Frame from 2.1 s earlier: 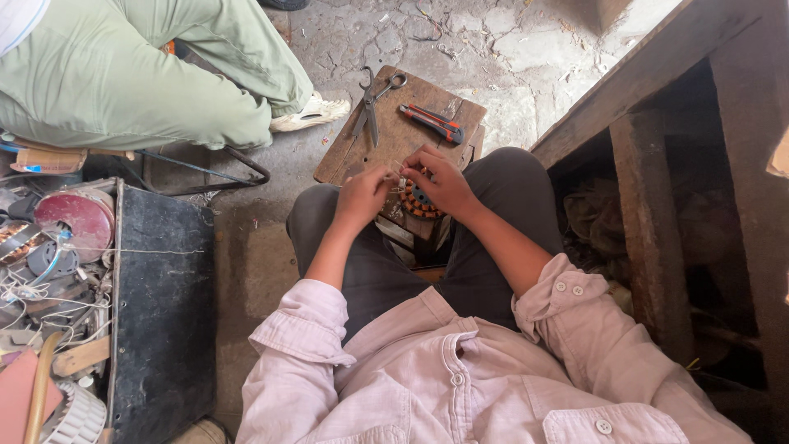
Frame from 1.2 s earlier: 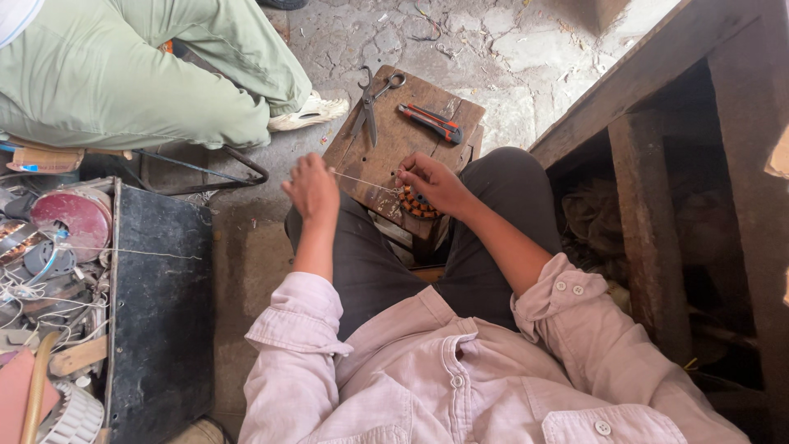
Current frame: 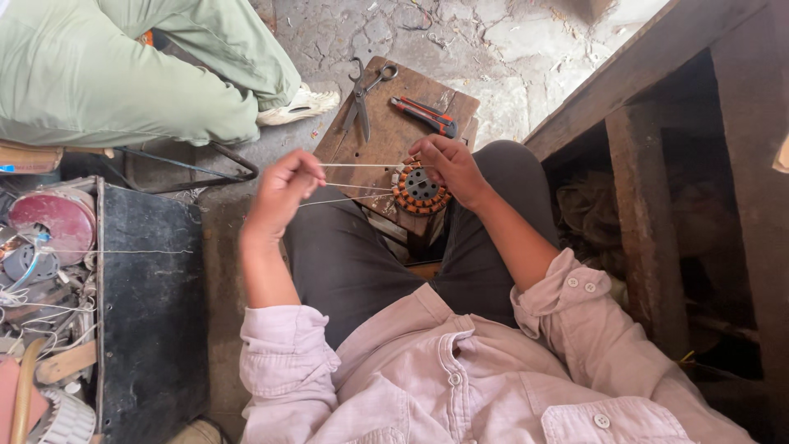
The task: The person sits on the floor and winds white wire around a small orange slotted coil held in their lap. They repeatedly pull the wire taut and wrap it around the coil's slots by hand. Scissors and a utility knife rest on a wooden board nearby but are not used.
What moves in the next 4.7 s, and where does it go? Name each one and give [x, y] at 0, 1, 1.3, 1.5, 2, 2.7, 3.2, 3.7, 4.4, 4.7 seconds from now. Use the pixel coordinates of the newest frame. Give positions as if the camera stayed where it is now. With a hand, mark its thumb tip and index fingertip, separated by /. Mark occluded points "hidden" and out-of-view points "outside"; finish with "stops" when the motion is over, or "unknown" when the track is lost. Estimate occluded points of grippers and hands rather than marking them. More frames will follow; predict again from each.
white wire: [349, 185] [294, 202] [354, 186] [316, 189] [306, 197] [291, 207] [367, 190] [383, 200] [388, 182] [378, 185]
left hand: [317, 170]/[318, 174] [146, 212]/[132, 233] [352, 163]/[326, 134] [392, 183]/[398, 177] [383, 183]/[376, 159] [139, 236]/[118, 249] [366, 189]/[361, 177] [383, 199]/[376, 197] [391, 190]/[388, 182] [374, 174]/[370, 169]
right hand: [427, 145]/[413, 155] [494, 111]/[485, 81] [430, 152]/[408, 160] [431, 159]/[410, 176] [421, 168]/[410, 190] [417, 153]/[416, 146] [394, 186]/[398, 181] [401, 185]/[399, 178] [399, 173]/[400, 169] [396, 188]/[399, 182]

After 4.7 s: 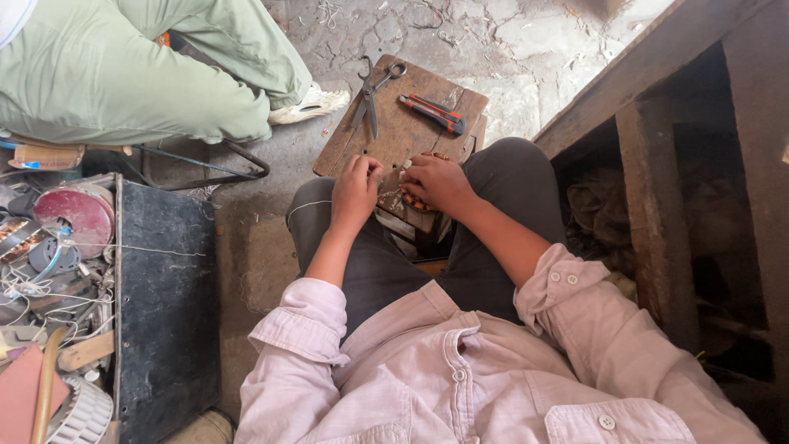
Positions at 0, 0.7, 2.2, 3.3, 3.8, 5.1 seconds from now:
white wire: [387, 183] [393, 186] [385, 183] [403, 169] [356, 176] [347, 164]
left hand: [383, 172]/[379, 166] [391, 175]/[388, 170] [381, 154]/[377, 149] [401, 179]/[408, 175] [319, 138]/[331, 139] [308, 140]/[316, 142]
right hand: [405, 186]/[408, 180] [406, 187]/[407, 179] [403, 175]/[403, 169] [420, 144]/[417, 141] [408, 165]/[406, 167] [403, 189]/[405, 180]

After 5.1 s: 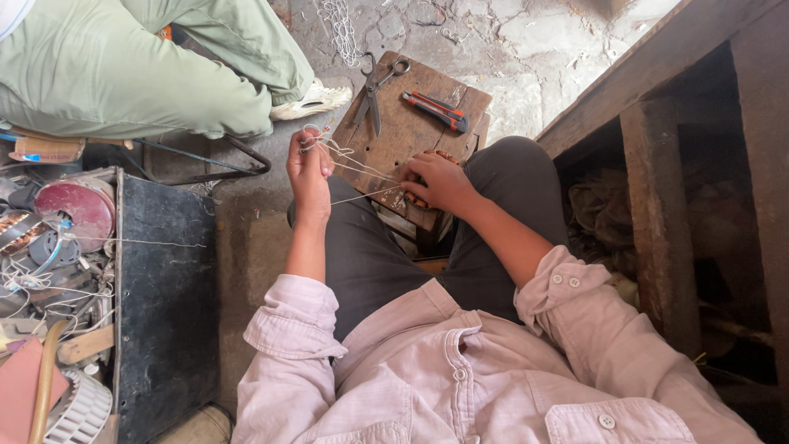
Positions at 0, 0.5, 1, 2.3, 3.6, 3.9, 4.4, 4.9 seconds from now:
white wire: [349, 163] [365, 155] [395, 166] [366, 149] [319, 164] [296, 201] [327, 190] [370, 187]
left hand: [310, 138]/[317, 141] [355, 150]/[364, 147] [391, 169]/[396, 153] [358, 147]/[356, 132] [253, 146]/[238, 135] [158, 249]/[151, 255] [287, 294]/[281, 295] [365, 199]/[363, 185]
right hand: [405, 188]/[407, 179] [410, 163]/[406, 161] [417, 155]/[412, 152] [410, 173]/[410, 164] [437, 131]/[428, 134] [409, 186]/[412, 178] stops

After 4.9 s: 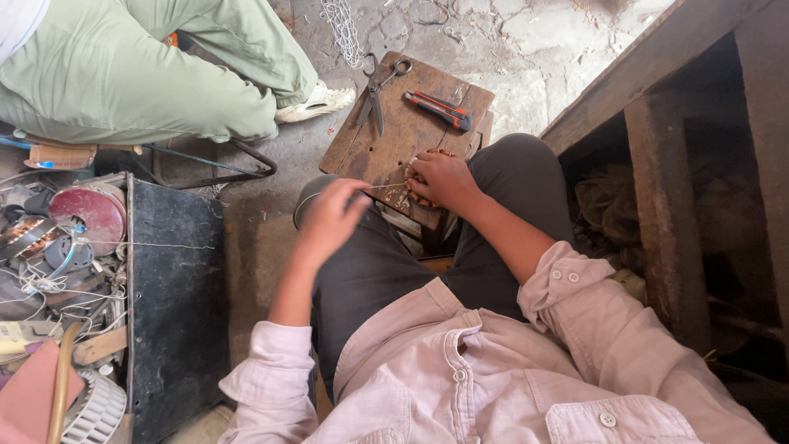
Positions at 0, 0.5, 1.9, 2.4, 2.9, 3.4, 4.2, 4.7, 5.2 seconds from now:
orange slotted motor coil: [433, 180] [426, 192] [411, 182] [414, 186] [409, 201] [420, 203] stops
white wire: [370, 187] [323, 202] [298, 201] [299, 206] [305, 216] [318, 216] [322, 213] [391, 192] [394, 170]
left hand: [365, 200]/[363, 185] [402, 195]/[398, 185] [381, 192]/[378, 187] [379, 191]/[372, 175] [376, 193]/[374, 181] [392, 202]/[390, 194] [403, 203]/[399, 192] [386, 169]/[384, 170] [388, 172]/[389, 172]
right hand: [410, 184]/[415, 178] [406, 193]/[410, 185] [390, 194]/[389, 185] [382, 193]/[386, 183] [392, 205]/[395, 192] [398, 200]/[398, 192] [408, 190]/[409, 184] [404, 196]/[407, 189] [410, 171]/[412, 151]

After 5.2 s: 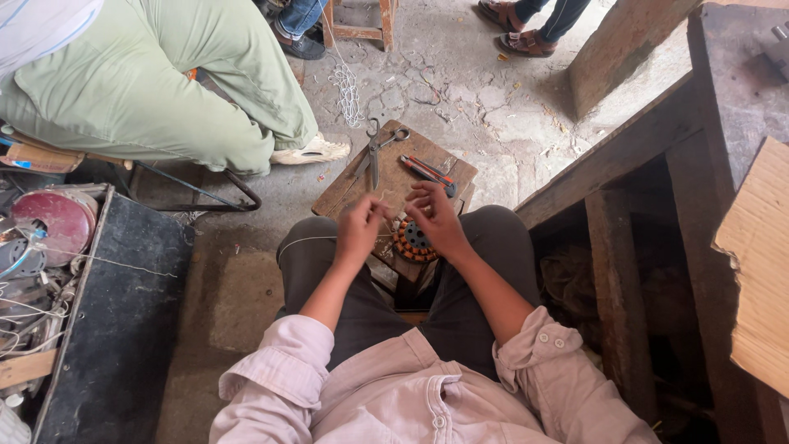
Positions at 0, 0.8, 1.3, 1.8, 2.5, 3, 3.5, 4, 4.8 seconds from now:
orange slotted motor coil: [417, 239] [418, 236] [417, 235] [420, 233] [423, 228] [429, 226] [421, 227] [429, 229] [429, 229]
white wire: [390, 205] [397, 216] [292, 217] [338, 223] [252, 268] [259, 290] [317, 244] [312, 246] [409, 213]
left hand: [387, 206]/[387, 205] [388, 221]/[401, 216] [201, 181]/[199, 177] [408, 228]/[392, 183] [43, 318]/[53, 313] [58, 332]/outside [257, 246]/[237, 246] [278, 262]/[271, 264] [402, 216]/[401, 213]
right hand: [409, 207]/[413, 190] [427, 199]/[422, 201] [396, 217]/[400, 213] [444, 189]/[440, 184] [402, 228]/[403, 221] [400, 226]/[406, 222] [402, 232]/[401, 223] [394, 231]/[406, 230] [473, 179]/[444, 201]

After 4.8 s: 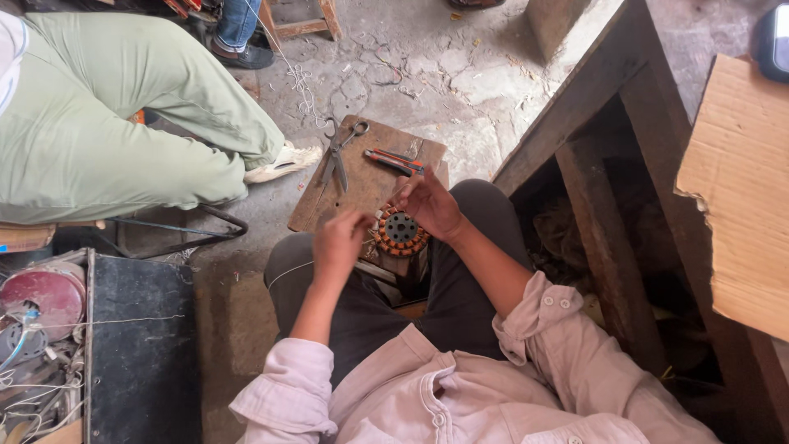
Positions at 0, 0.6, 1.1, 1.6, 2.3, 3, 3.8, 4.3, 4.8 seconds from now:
orange slotted motor coil: [401, 228] [395, 229] [378, 235] [397, 226] stops
white wire: [380, 216] [303, 254] [367, 226] [249, 325] [279, 296] [313, 272] [278, 298] [288, 289] [297, 283]
left hand: [370, 223]/[369, 219] [116, 236]/[113, 232] [336, 225]/[345, 218] [28, 438]/[24, 436] [213, 300]/[207, 289] [260, 366]/[238, 326] [146, 380]/[90, 378] [356, 238]/[353, 222] [365, 225]/[373, 220]
right hand: [431, 168]/[406, 199] [371, 222]/[373, 218] [443, 243]/[439, 244] [383, 234]/[383, 228] [368, 236]/[373, 229] [359, 234]/[358, 232] [385, 214]/[386, 211] [380, 227]/[382, 221] [382, 224]/[383, 217]

